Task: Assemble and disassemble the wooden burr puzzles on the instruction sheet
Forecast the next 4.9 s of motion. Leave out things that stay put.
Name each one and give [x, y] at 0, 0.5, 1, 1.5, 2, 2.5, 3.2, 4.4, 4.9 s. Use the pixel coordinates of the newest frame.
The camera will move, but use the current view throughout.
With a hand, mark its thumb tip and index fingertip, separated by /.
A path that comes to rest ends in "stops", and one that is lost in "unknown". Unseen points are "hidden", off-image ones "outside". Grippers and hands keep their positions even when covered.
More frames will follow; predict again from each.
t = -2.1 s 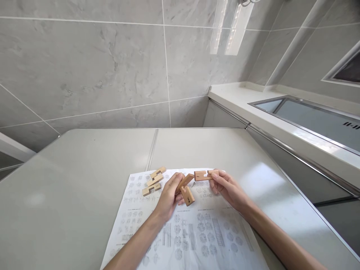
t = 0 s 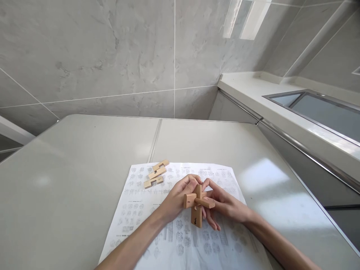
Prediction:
dark wooden cross burr puzzle: [197, 205] [199, 214] [207, 207] [224, 159] stops
dark notched wooden slat: [191, 200] [191, 212] [198, 201] hidden hidden hidden hidden hidden hidden
left hand: [198, 178]/[200, 187] [202, 184]/[207, 194] [203, 181]/[207, 199] [199, 178]/[206, 191] [203, 181]/[205, 193] [205, 183]/[205, 194] [207, 185]/[206, 195] [214, 204]/[213, 210] [216, 206]/[214, 214]
right hand: [202, 199]/[202, 197] [206, 213]/[201, 210] [217, 214]/[215, 227] [223, 168]/[222, 170] [223, 165]/[224, 164] [222, 165]/[223, 165] [223, 164]/[222, 164] [210, 183]/[207, 182] [210, 183]/[207, 183]

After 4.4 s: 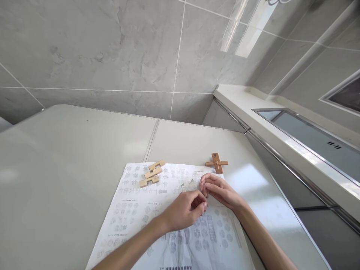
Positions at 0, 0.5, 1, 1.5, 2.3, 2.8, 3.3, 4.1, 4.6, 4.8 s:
light notched wooden block: [157, 164] [157, 164] [157, 164] [157, 164] [167, 172] [165, 175] [164, 175] [168, 181] [172, 190] [172, 192]
light notched wooden block: [153, 173] [153, 173] [153, 173] [153, 173] [167, 181] [161, 187] stops
light notched wooden block: [149, 181] [149, 181] [149, 181] [149, 181] [167, 197] [167, 200] [172, 201] [182, 181] [177, 188] [176, 188]
left hand: [209, 204]/[207, 210] [210, 206]/[208, 213] [180, 182]/[182, 174] [144, 162]/[147, 158] [159, 180]/[171, 173] [163, 180]/[166, 174] [164, 178]/[165, 170] [172, 190]/[171, 168] [177, 207]/[177, 179] [177, 208]/[176, 180]
right hand: [205, 184]/[202, 184] [205, 184]/[202, 184] [204, 184]/[201, 184] [203, 184]/[201, 185] [203, 184]/[201, 186] [184, 201]/[178, 192] [173, 199]/[172, 202] [186, 181]/[180, 181] [182, 187]/[179, 191] [180, 190]/[177, 189]

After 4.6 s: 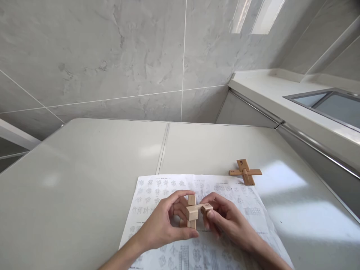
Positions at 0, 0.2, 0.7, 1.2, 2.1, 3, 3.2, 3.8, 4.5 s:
light notched wooden block: [192, 210] [192, 213] [192, 213] [191, 212] [192, 216] [183, 201] [181, 199] [182, 199] [184, 201]
light notched wooden block: [179, 224] [179, 224] [179, 224] [179, 224] [179, 224] [179, 224] [179, 224] [181, 226] [180, 233]
light notched wooden block: [199, 210] [198, 210] [193, 210] [192, 208] [192, 208] [182, 195] [179, 192] [181, 192] [182, 194]
left hand: [201, 239]/[197, 196] [202, 240]/[196, 197] [203, 240]/[195, 198] [203, 238]/[194, 197] [205, 243]/[195, 203] [194, 220]/[186, 191] [192, 213]/[183, 188] [191, 211]/[184, 188] [192, 214]/[185, 190]
right hand: [205, 209]/[202, 211] [203, 213]/[198, 208] [206, 209]/[198, 207] [204, 212]/[200, 204] [203, 211]/[200, 206] [199, 211]/[198, 210] [198, 216]/[195, 213] [195, 227]/[184, 213] [193, 225]/[182, 219]

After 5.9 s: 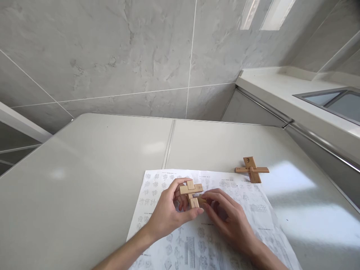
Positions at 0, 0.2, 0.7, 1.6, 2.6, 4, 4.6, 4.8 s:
light notched wooden block: [192, 195] [193, 196] [195, 202] [197, 212] [203, 218] [234, 171] stops
light notched wooden block: [201, 201] [203, 197] [202, 202] [200, 213] [207, 222] hidden hidden hidden
light notched wooden block: [191, 189] [191, 190] [192, 195] [194, 205] [196, 213] hidden hidden hidden
left hand: [205, 210]/[194, 185] [206, 210]/[194, 185] [208, 216]/[198, 190] [210, 232]/[203, 201] [211, 246]/[211, 207] [194, 200]/[197, 197] [185, 199]/[180, 202] [185, 194]/[176, 197]
right hand: [207, 203]/[201, 201] [211, 202]/[204, 194] [212, 208]/[202, 198] [212, 219]/[201, 210] [211, 214]/[214, 230] [235, 177]/[236, 178] [231, 180]/[227, 185] [229, 182]/[223, 187]

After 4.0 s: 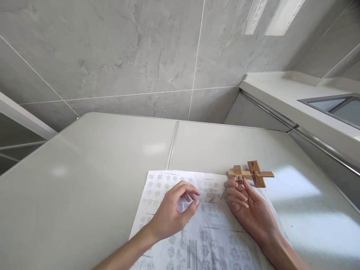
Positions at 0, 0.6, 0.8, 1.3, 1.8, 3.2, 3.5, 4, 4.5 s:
left hand: [198, 201]/[201, 198] [189, 200]/[184, 203] [189, 195]/[180, 198] [183, 187]/[179, 185] [181, 183]/[177, 179] stops
right hand: [239, 180]/[240, 181] [236, 182]/[231, 188] [233, 185]/[228, 189] [231, 186]/[227, 191] [230, 187]/[226, 192] [228, 187]/[224, 193] stops

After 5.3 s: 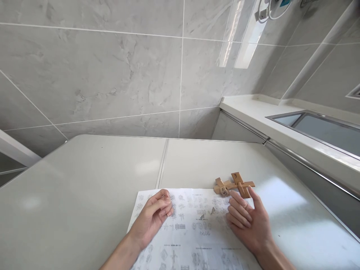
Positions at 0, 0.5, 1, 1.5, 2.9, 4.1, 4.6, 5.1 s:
dark wooden cross burr puzzle: [241, 184] [240, 184] [241, 184] [241, 182] [217, 205] [199, 235] stops
left hand: [171, 201]/[167, 203] [171, 200]/[167, 203] [171, 200]/[167, 202] [171, 200]/[166, 203] [182, 209]/[182, 210] [204, 266]/[203, 213] outside/[199, 213] outside/[197, 213]
right hand: [245, 187]/[246, 208] [248, 185]/[244, 197] [246, 186]/[242, 193] [243, 186]/[247, 196] [213, 221]/[215, 247] [192, 256]/outside [190, 257]/outside [192, 253]/outside

